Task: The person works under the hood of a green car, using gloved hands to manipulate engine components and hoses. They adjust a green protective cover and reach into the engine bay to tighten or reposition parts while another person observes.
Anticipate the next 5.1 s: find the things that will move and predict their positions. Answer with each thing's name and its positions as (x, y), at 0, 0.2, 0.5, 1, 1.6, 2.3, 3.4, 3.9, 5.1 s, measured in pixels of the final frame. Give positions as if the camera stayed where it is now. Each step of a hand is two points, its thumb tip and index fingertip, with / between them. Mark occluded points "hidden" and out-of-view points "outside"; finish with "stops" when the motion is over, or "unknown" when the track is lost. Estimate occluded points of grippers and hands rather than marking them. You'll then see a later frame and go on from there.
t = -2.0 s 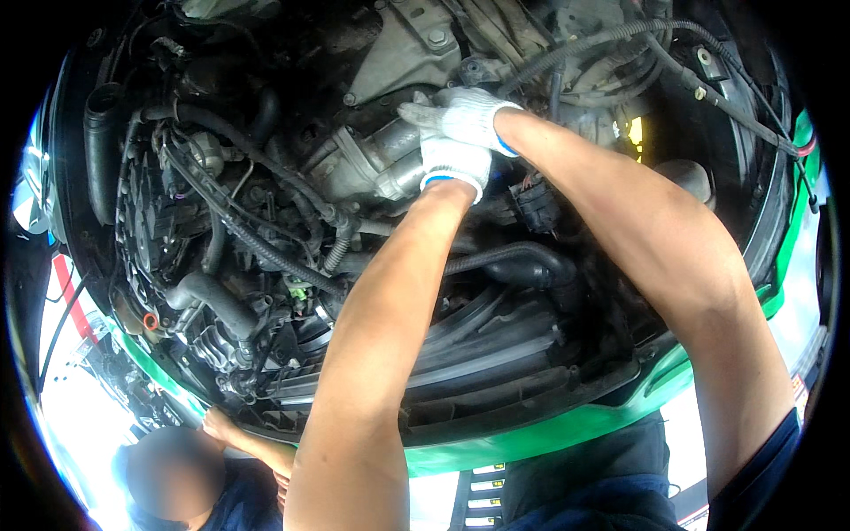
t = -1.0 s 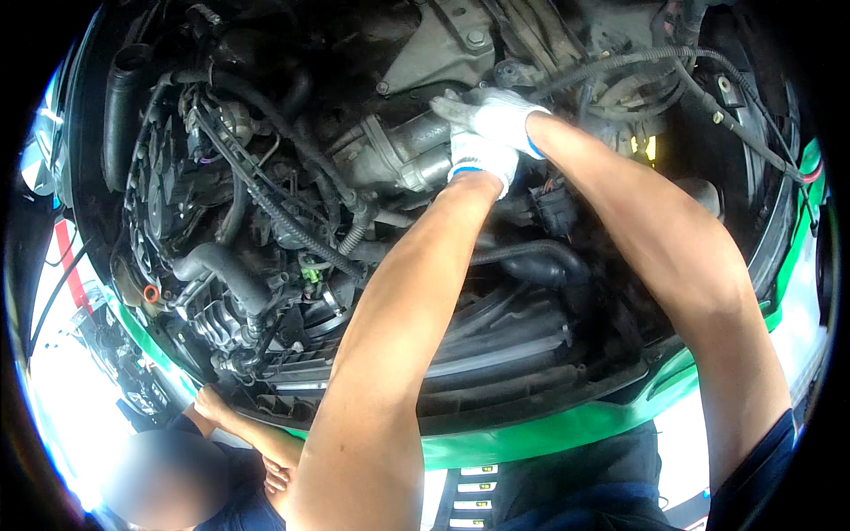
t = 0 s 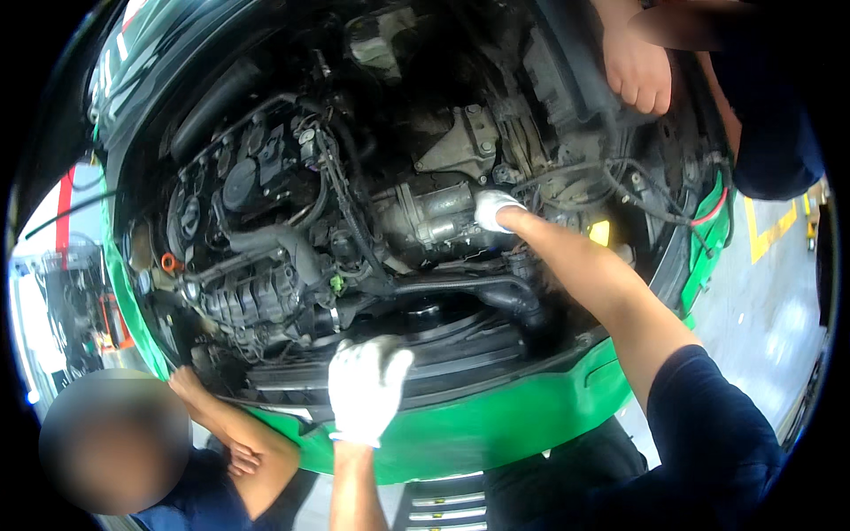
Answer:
long silver bolt: hidden (469, 224) (475, 222) (477, 221) stops
left hand: (408, 352)/(394, 342) (365, 341)/(362, 350) (365, 335)/(362, 349) stops

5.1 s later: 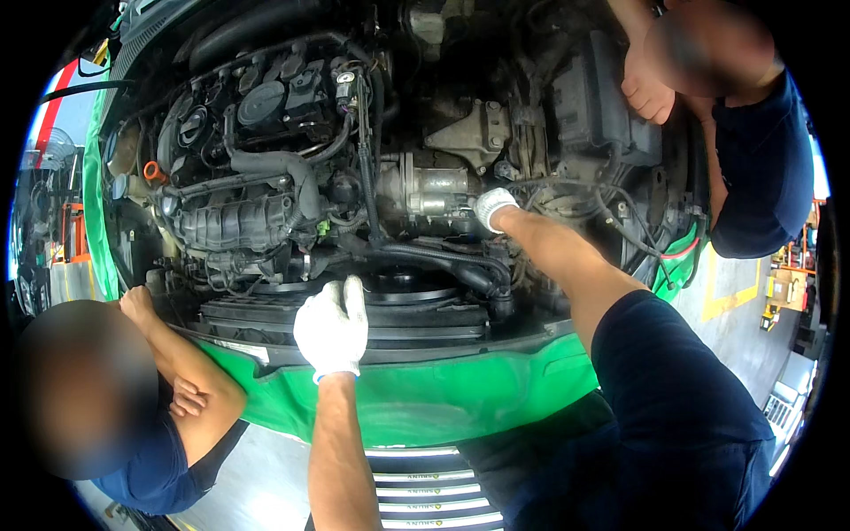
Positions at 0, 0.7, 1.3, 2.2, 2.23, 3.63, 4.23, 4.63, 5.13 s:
left hand: (354, 281)/(342, 297) (354, 279)/(341, 294) (356, 274)/(344, 293) (353, 278)/(341, 296) (353, 278)/(341, 295) (344, 281)/(331, 288) (347, 280)/(339, 288) (357, 286)/(348, 278) (494, 225)/(487, 228)
right hand: (480, 208)/(479, 206) (475, 204)/(481, 204) (479, 202)/(482, 197) (467, 228)/(458, 218) (470, 240)/(461, 230) (480, 179)/(435, 149) (465, 183)/(416, 162) (469, 173)/(417, 152) (466, 173)/(415, 154)

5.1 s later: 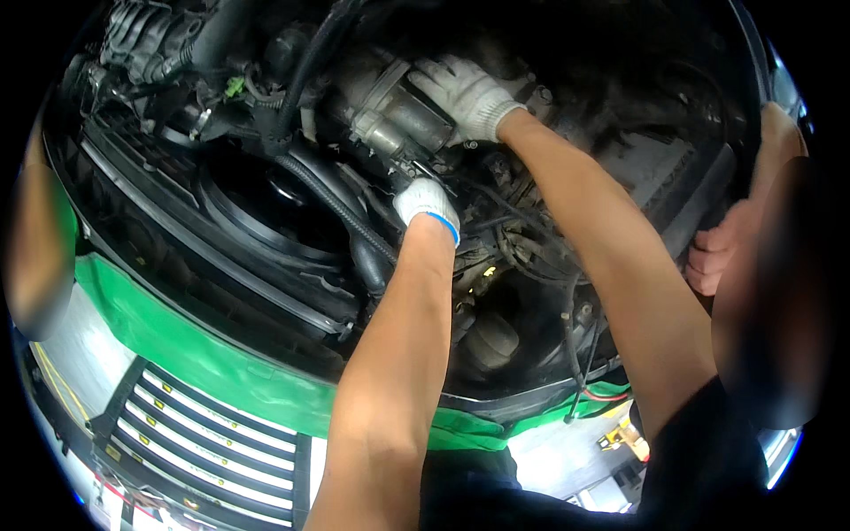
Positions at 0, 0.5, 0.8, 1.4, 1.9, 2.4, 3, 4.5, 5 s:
left hand: (439, 208)/(429, 205) (445, 171)/(437, 187) (463, 181)/(454, 192) (472, 204)/(468, 198) (463, 183)/(456, 196) (465, 205)/(457, 201) (463, 209)/(463, 207) (466, 206)/(465, 207) (464, 203)/(457, 204)

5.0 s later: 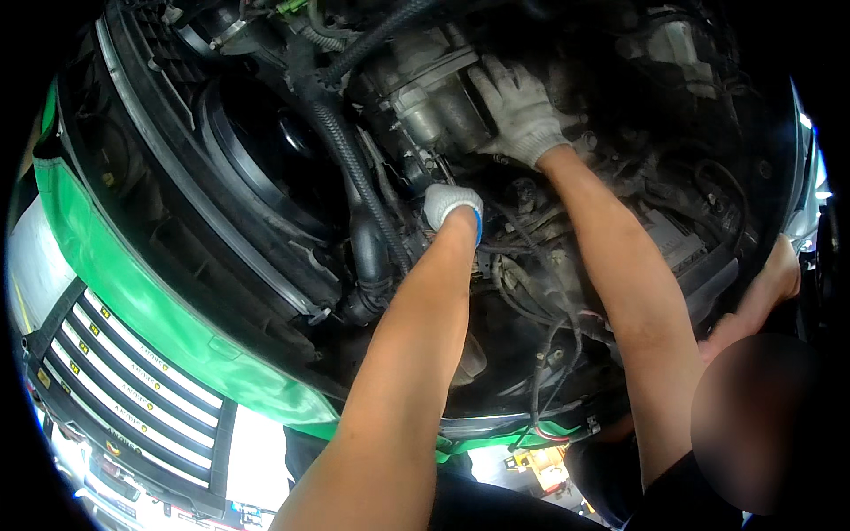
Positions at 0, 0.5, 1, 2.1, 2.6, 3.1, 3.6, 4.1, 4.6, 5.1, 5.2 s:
long silver bolt: (448, 174) (444, 174) (447, 172) (454, 173) (453, 174) (451, 176) (449, 177) (446, 178) (451, 156) (450, 163) (456, 166)
left hand: (460, 207)/(452, 204) (456, 209)/(450, 207) (456, 209)/(454, 206) (470, 198)/(461, 196) (461, 209)/(456, 207) (467, 194)/(459, 198) (463, 185)/(454, 186) (112, 300)/(84, 282) (104, 213)/(82, 231) stops
right hand: (482, 144)/(476, 68) (479, 143)/(470, 65) (481, 138)/(472, 65) (489, 143)/(483, 71) (481, 139)/(468, 69) (488, 136)/(477, 68) (466, 138)/(448, 67) (459, 183)/(464, 181) (459, 165)/(460, 162) (459, 172)/(468, 163) (462, 176)/(474, 167)

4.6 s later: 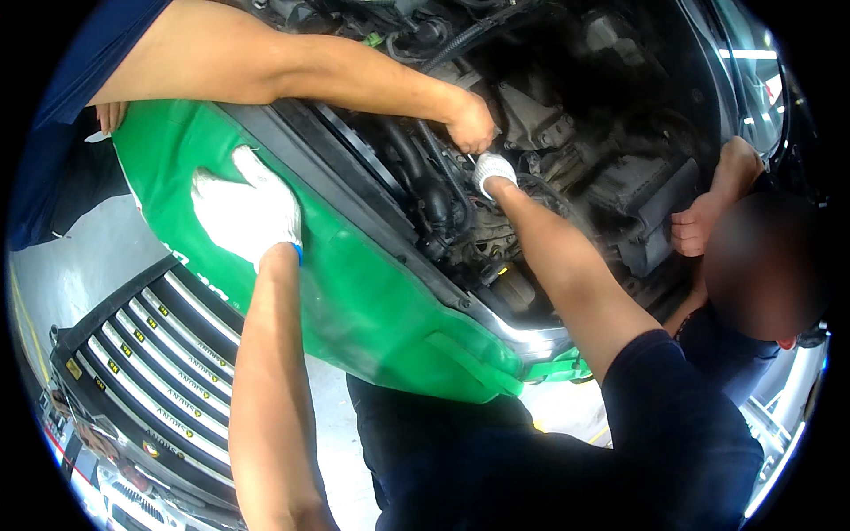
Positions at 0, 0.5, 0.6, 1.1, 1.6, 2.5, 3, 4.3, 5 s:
left hand: (241, 151)/(197, 174) (243, 153)/(198, 176) (248, 152)/(203, 173) (248, 154)/(200, 173) (250, 151)/(201, 172) (248, 153)/(206, 170) (250, 147)/(198, 172) (436, 176)/(416, 146) (491, 186)/(490, 183)
right hand: (480, 166)/(480, 165) (481, 171)/(486, 165) (484, 174)/(491, 168) (484, 168)/(485, 166) (485, 167)/(485, 163) (488, 171)/(489, 160) (485, 169)/(487, 172) (467, 145)/(464, 143) (483, 124)/(479, 131)

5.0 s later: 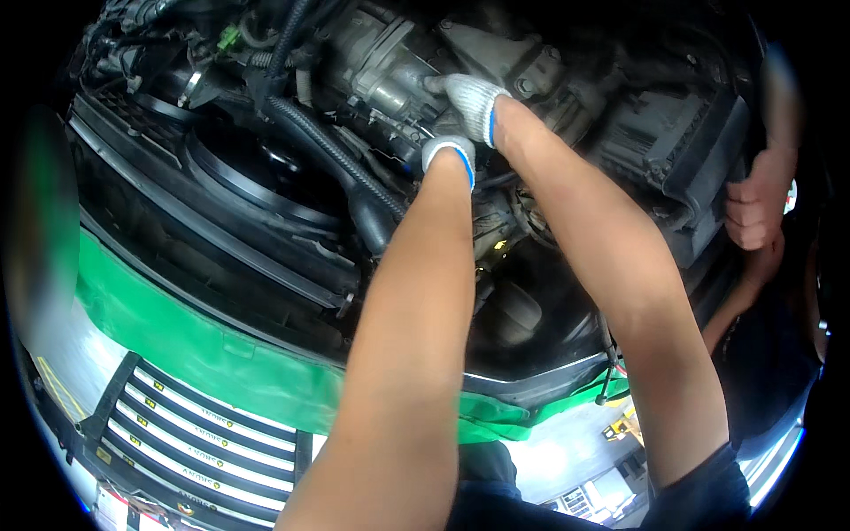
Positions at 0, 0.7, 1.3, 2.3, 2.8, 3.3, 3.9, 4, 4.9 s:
left hand: (463, 154)/(462, 149) (468, 149)/(461, 150) (465, 139)/(459, 146) (460, 142)/(460, 150) (464, 145)/(457, 146) (397, 90)/(401, 100) (412, 93)/(400, 106) (410, 94)/(400, 103) (406, 86)/(406, 92)
right hand: (425, 81)/(425, 90) (409, 105)/(414, 108) (417, 106)/(420, 108) (412, 103)/(418, 106) (415, 100)/(416, 106) (442, 141)/(442, 139) (435, 147)/(438, 145) (435, 145)/(438, 144) (432, 142)/(430, 133)

